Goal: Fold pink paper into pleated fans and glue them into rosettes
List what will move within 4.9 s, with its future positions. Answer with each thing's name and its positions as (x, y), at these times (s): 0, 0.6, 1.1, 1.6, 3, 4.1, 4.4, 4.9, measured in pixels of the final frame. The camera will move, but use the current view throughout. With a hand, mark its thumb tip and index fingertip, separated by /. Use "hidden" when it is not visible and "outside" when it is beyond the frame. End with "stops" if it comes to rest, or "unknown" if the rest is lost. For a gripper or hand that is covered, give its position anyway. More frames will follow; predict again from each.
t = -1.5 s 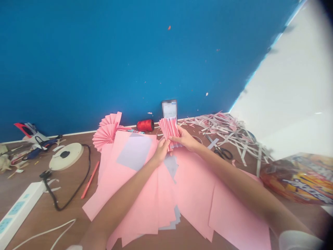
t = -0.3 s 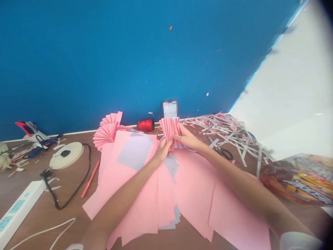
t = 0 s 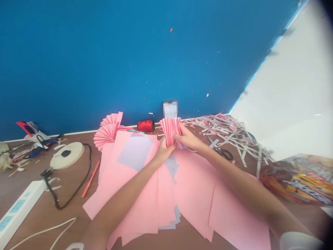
small pleated pink paper fan: (171, 131) (170, 131) (171, 131) (170, 131) (180, 126) (163, 139) (162, 136) (159, 140)
left hand: (177, 143)/(173, 138) (180, 145)/(178, 138) (178, 144)/(179, 136) (179, 145)/(178, 139) (172, 142)/(178, 146) (160, 134)/(166, 131) (158, 131)/(159, 129) (149, 128)/(151, 132)
right hand: (175, 136)/(172, 126) (171, 132)/(167, 129) (172, 131)/(168, 128) (171, 131)/(167, 128) (176, 128)/(178, 126) (168, 143)/(165, 137) (169, 141)/(169, 136) (168, 145)/(164, 139)

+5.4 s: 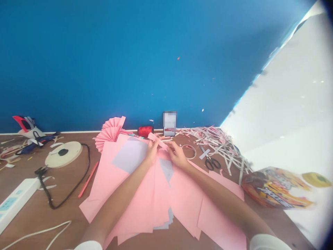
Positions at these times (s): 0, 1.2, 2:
small pleated pink paper fan: (158, 142) (162, 143) (145, 138)
left hand: (159, 139)/(158, 135) (163, 142)/(165, 141) (152, 142)/(150, 140)
right hand: (169, 148)/(165, 143) (169, 148)/(166, 149) (150, 136)/(148, 126)

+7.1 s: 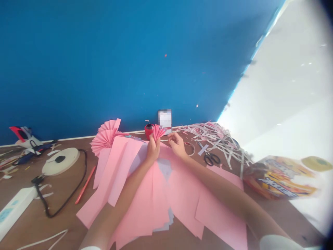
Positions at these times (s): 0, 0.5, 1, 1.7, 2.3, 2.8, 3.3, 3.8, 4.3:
small pleated pink paper fan: (157, 133) (164, 137) (171, 147) (167, 140) (156, 135) (157, 134) (158, 133) (159, 133) (155, 132)
left hand: (158, 139)/(156, 134) (163, 143)/(164, 138) (171, 150)/(171, 146) (160, 141)/(162, 142) (152, 139)/(154, 142) unknown

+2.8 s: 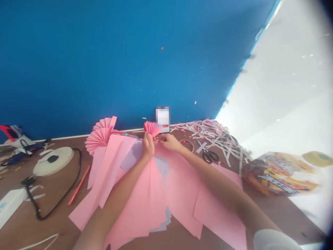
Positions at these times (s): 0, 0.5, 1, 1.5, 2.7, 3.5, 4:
small pleated pink paper fan: (154, 131) (156, 130) (156, 130) (152, 130) (147, 128) (147, 119) (148, 126)
right hand: (161, 142)/(160, 143) (161, 139)/(165, 143) (160, 146)/(166, 147) (157, 145)/(163, 146) (171, 145)/(174, 147) (193, 140)/(196, 142) (204, 145)/(200, 142)

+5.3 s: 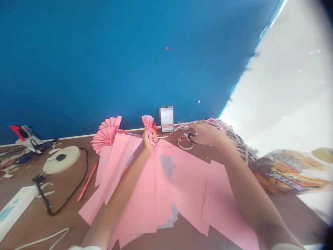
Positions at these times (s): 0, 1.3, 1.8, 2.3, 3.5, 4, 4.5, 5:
small pleated pink paper fan: (149, 127) (142, 121) (147, 123) (153, 129) (158, 131) stops
black-handled scissors: (189, 136) (184, 135) (177, 136) hidden (182, 142) stops
left hand: (146, 126)/(151, 134) (142, 119)/(144, 129) (148, 122)/(149, 129) (153, 129)/(154, 135) (158, 130)/(166, 134) (164, 135)/(163, 136) stops
right hand: (191, 136)/(189, 129) (189, 136)/(183, 133) (181, 139)/(176, 137) unknown

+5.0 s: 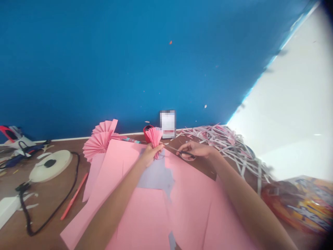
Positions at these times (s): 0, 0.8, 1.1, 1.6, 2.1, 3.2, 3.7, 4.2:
right hand: (182, 156)/(177, 156) (183, 156)/(178, 156) (183, 156)/(179, 156) (182, 156)/(178, 156) (184, 155)/(179, 156) (183, 159)/(184, 160) stops

